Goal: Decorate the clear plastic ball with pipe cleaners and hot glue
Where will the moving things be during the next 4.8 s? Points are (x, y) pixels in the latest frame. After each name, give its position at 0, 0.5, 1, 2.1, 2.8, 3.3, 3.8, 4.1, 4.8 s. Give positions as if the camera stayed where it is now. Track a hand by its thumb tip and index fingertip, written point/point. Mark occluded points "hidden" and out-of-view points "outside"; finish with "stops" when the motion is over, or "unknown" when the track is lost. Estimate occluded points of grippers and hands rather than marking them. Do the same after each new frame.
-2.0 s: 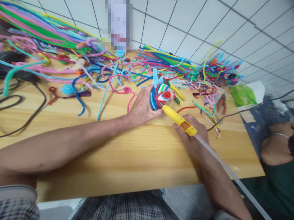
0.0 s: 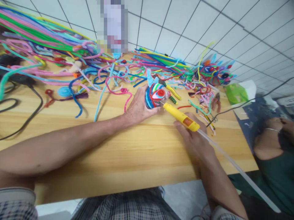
yellow hot glue gun: (182, 117) (249, 115) (237, 120) stops
short red pipe cleaner: (184, 106) (184, 106) (184, 106) (167, 105) stops
left hand: (160, 109)/(153, 87) (159, 110)/(152, 86) (160, 111)/(151, 85) (160, 109)/(152, 86) (162, 109)/(153, 87) (163, 109)/(153, 87) (158, 105)/(154, 87) (157, 102)/(153, 87) (154, 97)/(155, 88)
right hand: (175, 122)/(178, 123) (239, 112)/(234, 117) (228, 123)/(230, 126) (171, 106)/(170, 107) (161, 105)/(163, 109) (163, 105)/(165, 108) stops

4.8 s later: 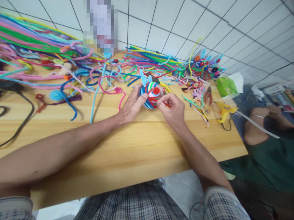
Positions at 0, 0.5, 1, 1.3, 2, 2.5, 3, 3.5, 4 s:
clear plastic ball decorated with pipe cleaners: (152, 95) (151, 95) (151, 96) (151, 96) (151, 96) (154, 95) (157, 96) stops
short red pipe cleaner: (160, 103) (160, 103) (159, 103) (159, 104) (158, 104) (156, 106) (158, 108) (157, 108) (153, 110)
left hand: (147, 95)/(148, 86) (153, 100)/(147, 85) (153, 101)/(147, 85) (150, 98)/(147, 85) (153, 100)/(147, 86) (152, 98)/(149, 82) (154, 100)/(155, 86) (152, 99)/(150, 84) (152, 101)/(149, 90)
right hand: (159, 101)/(160, 104) (159, 102)/(159, 105) (158, 102)/(160, 104) (158, 102)/(160, 104) (159, 100)/(163, 101) (159, 99)/(164, 90) (163, 100)/(161, 88) (160, 99)/(161, 89) (157, 100)/(159, 94)

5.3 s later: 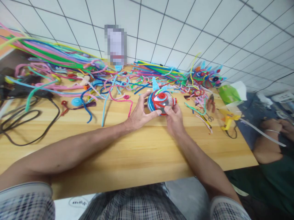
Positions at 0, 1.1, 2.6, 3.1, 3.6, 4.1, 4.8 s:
clear plastic ball decorated with pipe cleaners: (161, 102) (163, 107) (156, 111) (155, 111) (154, 112) (154, 112) (156, 114)
short red pipe cleaner: (162, 112) (171, 115) hidden hidden hidden hidden hidden
left hand: (161, 113)/(152, 93) (164, 116)/(159, 96) (157, 112)/(156, 99) (160, 109)/(155, 100) (156, 109)/(154, 101) (156, 109)/(154, 101) (158, 115)/(158, 106)
right hand: (164, 105)/(166, 99) (156, 118)/(171, 93) (161, 112)/(158, 103) (159, 113)/(155, 104) (158, 115)/(156, 105) (158, 116)/(156, 104) (158, 113)/(159, 105)

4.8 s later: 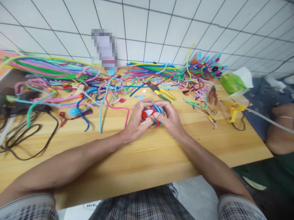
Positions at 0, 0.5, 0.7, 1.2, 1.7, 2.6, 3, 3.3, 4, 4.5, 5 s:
yellow hot glue gun: (235, 109) (235, 109) (235, 109) (235, 109) (235, 109) (234, 109) (236, 106) (235, 106) (217, 103) (193, 99) (187, 107)
right hand: (154, 113)/(155, 105) (155, 112)/(156, 105) (155, 112)/(156, 105) (158, 109)/(157, 105) (155, 111)/(156, 105) (223, 114)/(237, 116) (226, 110)/(240, 109) (231, 112)/(244, 112) unknown

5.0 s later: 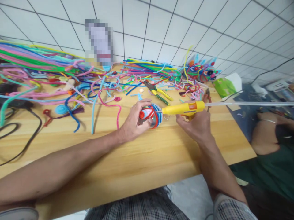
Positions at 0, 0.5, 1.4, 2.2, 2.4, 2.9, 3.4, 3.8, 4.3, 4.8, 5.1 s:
right hand: (177, 113)/(179, 108) (178, 114)/(180, 106) (181, 116)/(180, 111) stops

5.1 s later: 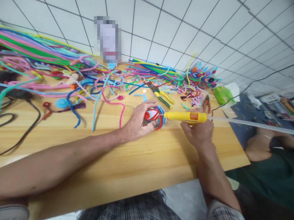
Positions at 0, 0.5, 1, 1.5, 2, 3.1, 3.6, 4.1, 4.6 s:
yellow hot glue gun: (187, 117) (188, 117) (188, 117) (188, 119) (237, 118) (234, 126) stops
right hand: (184, 120)/(184, 115) (185, 119)/(185, 114) (184, 120)/(184, 115) (185, 121)/(184, 117) (226, 120)/(228, 119) (164, 124)/(160, 116) (160, 126)/(156, 117) (159, 126)/(157, 116) (159, 126)/(157, 114)

